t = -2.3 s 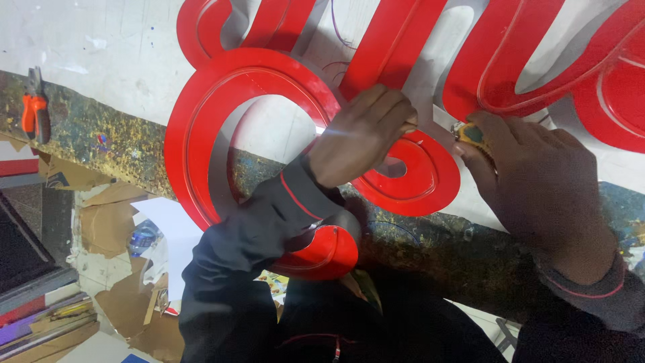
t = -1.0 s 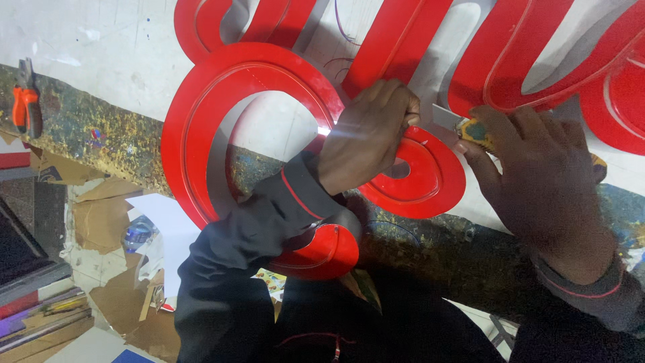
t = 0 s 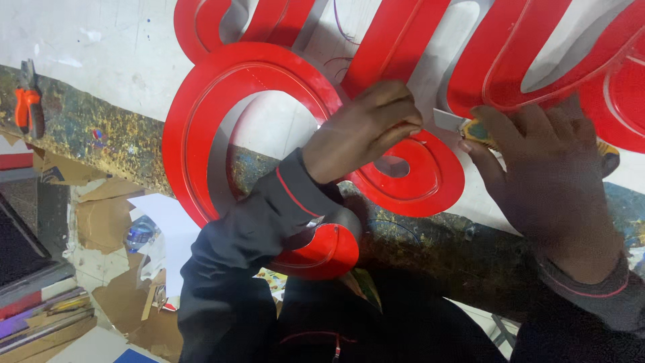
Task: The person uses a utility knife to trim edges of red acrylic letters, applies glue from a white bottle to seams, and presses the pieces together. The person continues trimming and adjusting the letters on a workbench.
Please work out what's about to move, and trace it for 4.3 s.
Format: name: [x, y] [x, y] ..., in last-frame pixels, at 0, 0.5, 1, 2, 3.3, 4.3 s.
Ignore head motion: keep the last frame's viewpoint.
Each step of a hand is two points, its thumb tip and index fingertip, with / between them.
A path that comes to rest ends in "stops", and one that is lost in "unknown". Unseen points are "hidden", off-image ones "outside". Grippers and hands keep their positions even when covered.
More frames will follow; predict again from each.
red acrylic cursive letter with loop: [262, 69] [263, 69] [265, 70] [264, 73] [272, 77] [272, 78]
yellow and black utility knife: [488, 135] [485, 136] [485, 144] [483, 113] [499, 130] [502, 151]
left hand: [415, 134]/[420, 128] [405, 170]/[418, 125] [395, 112]/[398, 107] [410, 185]/[396, 143] [425, 146]/[429, 140] [407, 147]/[406, 138]
right hand: [470, 146]/[478, 113] [464, 149]/[472, 116] [458, 161]/[459, 134] [452, 124]/[475, 91] [470, 142]/[486, 103] [483, 163]/[470, 146]

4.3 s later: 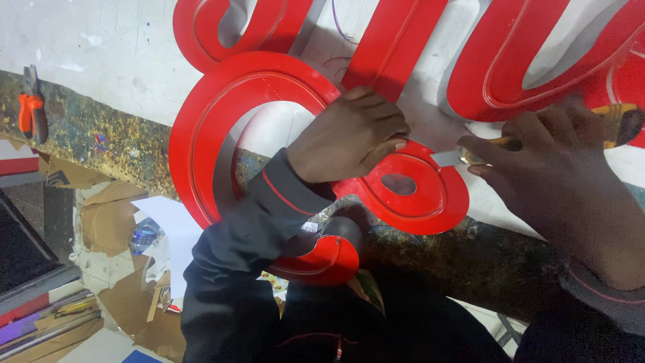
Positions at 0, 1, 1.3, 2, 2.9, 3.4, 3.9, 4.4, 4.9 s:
left hand: [405, 143]/[404, 135] [411, 171]/[386, 137] [411, 168]/[389, 137] [412, 168]/[386, 138] [410, 169]/[389, 137] [410, 169]/[391, 135] [412, 171]/[389, 138] [411, 168]/[384, 140] [411, 169]/[392, 135]
right hand: [483, 159]/[469, 141] [470, 168]/[466, 151] [477, 169]/[467, 154] [472, 171]/[466, 146] [484, 154]/[469, 145] [479, 162]/[468, 140] [477, 160]/[459, 137] [477, 159]/[462, 144] [471, 161]/[461, 148]

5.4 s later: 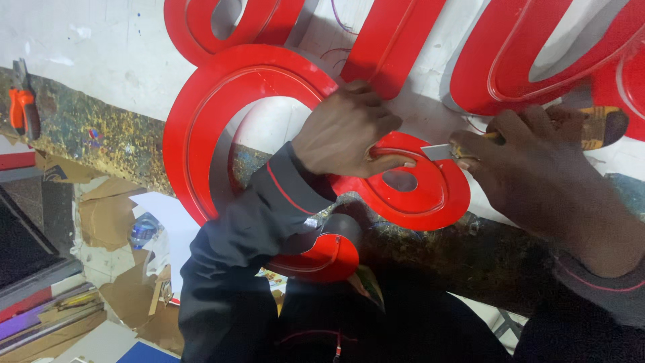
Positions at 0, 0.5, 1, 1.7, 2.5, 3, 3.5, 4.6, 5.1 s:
yellow and black utility knife: [492, 141] [492, 140] [496, 142] [498, 143] [492, 145] [503, 122] [503, 121] [541, 115] [536, 115]
left hand: [410, 164]/[386, 133] [411, 163]/[384, 132] [412, 164]/[389, 131] [410, 163]/[390, 128] [411, 165]/[391, 129] [419, 156]/[410, 124] [427, 139]/[424, 140] [417, 87]/[417, 95] [429, 151]/[426, 147]
right hand: [473, 156]/[461, 140] [471, 156]/[453, 131] [483, 157]/[468, 139] [485, 155]/[474, 143] [482, 162]/[461, 142] [486, 126]/[499, 114] [490, 138]/[497, 100] [530, 136]/[529, 98] [524, 131]/[521, 98]

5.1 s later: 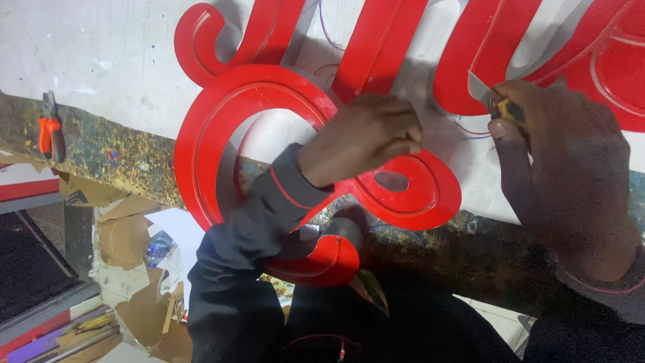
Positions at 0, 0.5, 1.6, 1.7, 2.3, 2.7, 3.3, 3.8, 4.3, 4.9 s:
red acrylic cursive letter with loop: [268, 88] [268, 88] [263, 84] [264, 86] [256, 88] [255, 89] [262, 92] [262, 92] [256, 89] [349, 44]
yellow and black utility knife: [509, 109] [498, 111] [457, 150] [445, 150] [433, 171] [435, 171] [448, 163] [441, 165] [431, 168] [472, 231]
left hand: [416, 149]/[414, 146] [403, 182]/[419, 131] [267, 103]/[255, 81] [260, 91]/[255, 80] [331, 139]/[334, 141] [359, 154]/[362, 130] [373, 133]/[376, 100] [318, 81]/[291, 41] [244, 130]/[190, 86] [340, 67]/outside
right hand: [499, 124]/[494, 95] [493, 128]/[487, 96] [428, 172]/[448, 132] [416, 169]/[437, 136] [425, 166]/[433, 160] [417, 167]/[427, 157] [433, 151]/[436, 145] [404, 168]/[427, 141] [410, 164]/[421, 146] [447, 226]/[467, 226]

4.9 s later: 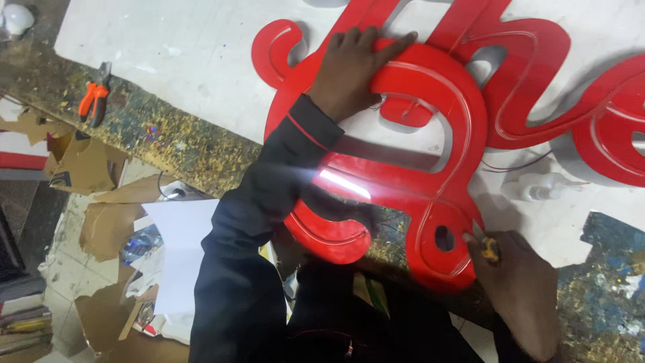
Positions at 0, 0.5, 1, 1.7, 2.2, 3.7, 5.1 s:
red acrylic cursive letter with loop: [415, 71] [399, 70] [398, 72] [402, 72] [403, 71] [409, 72] [409, 72]
yellow and black utility knife: [489, 248] [475, 206] [472, 144] [465, 119] [467, 115] [469, 113] [503, 140]
left hand: [391, 93]/[408, 35] [427, 192]/[431, 184] [427, 207]/[417, 199] [329, 79]/[330, 75] [345, 67]/[354, 65] [304, 98]/[306, 94] [290, 138]/[283, 135]
right hand: [467, 240]/[483, 245] [451, 196]/[468, 193] [460, 147]/[482, 143] [467, 116]/[478, 82] [469, 119]/[474, 82] [462, 102]/[480, 96] [506, 137]/[552, 98]

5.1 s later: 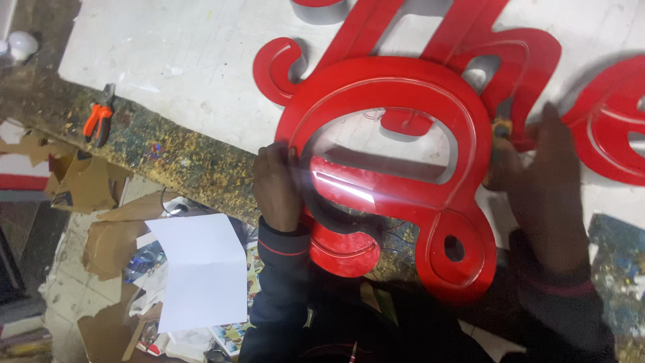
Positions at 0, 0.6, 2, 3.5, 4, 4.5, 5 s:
red acrylic cursive letter with loop: [405, 85] [402, 87] [415, 97] [374, 90] [386, 81] [384, 77] [377, 78]
white glue bottle: [546, 173] [546, 173] [595, 166] [382, 123] [406, 104] [417, 94] [418, 94]
left hand: [292, 153]/[285, 149] [290, 153]/[288, 152] [307, 156]/[302, 161] [298, 163]/[296, 159] [318, 127]/[316, 120] [322, 119]/[322, 114] [304, 143]/[307, 134]
right hand: [503, 143]/[544, 104] [524, 192]/[568, 170] [583, 172]/[597, 177] [375, 122]/[375, 117] [398, 106]/[395, 102] [409, 95]/[410, 91] [412, 94]/[416, 90]

